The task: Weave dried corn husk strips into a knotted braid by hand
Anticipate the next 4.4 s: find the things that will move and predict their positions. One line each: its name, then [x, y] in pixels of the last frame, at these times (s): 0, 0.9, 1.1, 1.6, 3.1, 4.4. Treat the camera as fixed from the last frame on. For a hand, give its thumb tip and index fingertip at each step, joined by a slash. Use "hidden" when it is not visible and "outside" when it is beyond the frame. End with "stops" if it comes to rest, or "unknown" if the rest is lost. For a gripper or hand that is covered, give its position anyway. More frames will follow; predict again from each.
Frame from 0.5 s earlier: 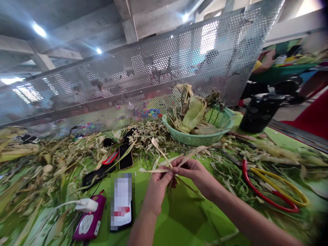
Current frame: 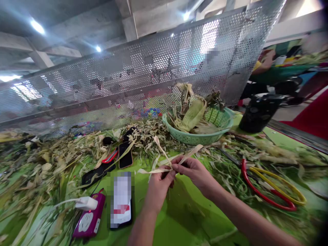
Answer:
knotted braid of corn husk strips: [172, 169] [166, 173] [164, 172] [166, 166] [164, 165] [170, 165]
left hand: [175, 170]/[176, 170] [171, 169]/[170, 178] [167, 166]/[165, 174] [166, 165]/[168, 167] [164, 163]/[167, 165] [173, 168]/[175, 170]
right hand: [173, 164]/[173, 167] [171, 175]/[160, 172] [168, 180]/[168, 186] [174, 169]/[171, 169] [169, 173]/[166, 170] [173, 166]/[177, 170]

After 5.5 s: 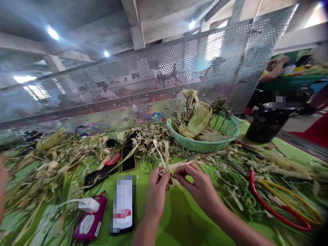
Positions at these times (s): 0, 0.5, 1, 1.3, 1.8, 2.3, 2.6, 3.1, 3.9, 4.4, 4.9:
knotted braid of corn husk strips: [167, 170] [167, 170] [169, 174] [173, 173] [174, 173] [175, 178] [173, 177] [170, 176] [172, 178] [171, 177] [169, 177]
left hand: [169, 170]/[170, 169] [170, 172]/[171, 174] [176, 178]/[179, 179] [178, 180]/[180, 181] [180, 178]/[182, 183] [178, 180]/[179, 182] [178, 178]/[178, 180] [173, 177]/[170, 176] [173, 180]/[171, 174] [173, 183]/[174, 173] [175, 186]/[174, 180]
right hand: [176, 174]/[177, 177] [176, 172]/[173, 172] [177, 177]/[173, 178] [177, 174]/[179, 174] [176, 172]/[181, 174] [185, 163]/[182, 166] [185, 165]/[185, 172] [178, 176]/[180, 183] [182, 179]/[185, 184] [179, 181]/[180, 188] [176, 179]/[176, 185]

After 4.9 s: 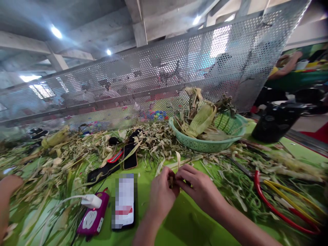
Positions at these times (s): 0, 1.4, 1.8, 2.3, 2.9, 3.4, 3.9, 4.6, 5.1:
knotted braid of corn husk strips: [171, 176] [164, 171] [165, 172] [164, 170] [161, 169] [171, 172] [170, 172] [178, 175] [183, 181]
left hand: [177, 185]/[176, 179] [164, 166]/[161, 161] [164, 166]/[163, 163] [165, 166]/[165, 164] [160, 163]/[160, 162] [171, 168]/[173, 170] [168, 167]/[171, 171] [179, 173]/[183, 175] [186, 179]/[190, 190]
right hand: [178, 179]/[178, 184] [169, 190]/[167, 192] [169, 184]/[169, 186] [173, 189]/[171, 191] [179, 205]/[178, 207] [178, 170]/[181, 178] [184, 165]/[189, 173] [181, 168]/[181, 174] [186, 163]/[192, 171]

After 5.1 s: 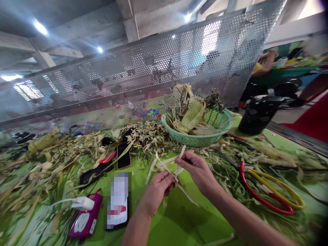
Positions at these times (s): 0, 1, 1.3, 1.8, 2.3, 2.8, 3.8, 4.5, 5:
knotted braid of corn husk strips: [173, 176] [175, 176] [174, 176] [162, 168] [163, 167] [160, 166] [161, 166] [160, 165] [166, 169]
left hand: [175, 173]/[180, 183] [189, 188]/[189, 190] [192, 189]/[191, 195] [162, 165]/[166, 164] [163, 166]/[166, 165] [160, 164]/[162, 162] [165, 166]/[165, 164] [158, 163]/[161, 163] [167, 168]/[169, 172]
right hand: [176, 158]/[182, 165] [170, 167]/[173, 172] [170, 166]/[172, 171] [169, 167]/[174, 174] [173, 162]/[175, 166] [165, 178]/[167, 179] [169, 172]/[170, 174] [167, 168]/[166, 173] [172, 162]/[173, 167]

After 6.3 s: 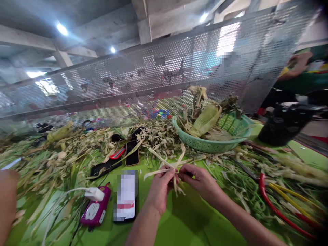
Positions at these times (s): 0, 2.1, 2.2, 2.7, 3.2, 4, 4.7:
right hand: [180, 174]/[183, 179] [175, 185]/[176, 188] [179, 180]/[176, 181] [183, 175]/[179, 177] [180, 175]/[177, 177] [181, 170]/[181, 173] [182, 172]/[182, 171]

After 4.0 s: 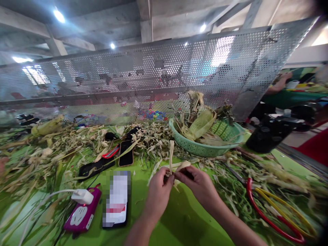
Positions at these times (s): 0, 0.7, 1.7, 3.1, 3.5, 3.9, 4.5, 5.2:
left hand: [175, 174]/[176, 174] [171, 176]/[174, 178] [175, 174]/[179, 179] [173, 178]/[171, 181] [170, 181]/[170, 183] [173, 183]/[173, 185] [171, 181]/[170, 184] [172, 185]/[172, 183]
right hand: [176, 173]/[176, 176] [178, 175]/[177, 174] [179, 173]/[178, 172] [176, 175]/[178, 180] [176, 175]/[178, 182] [176, 175]/[179, 182] [178, 176]/[178, 179] [177, 179]/[175, 177]

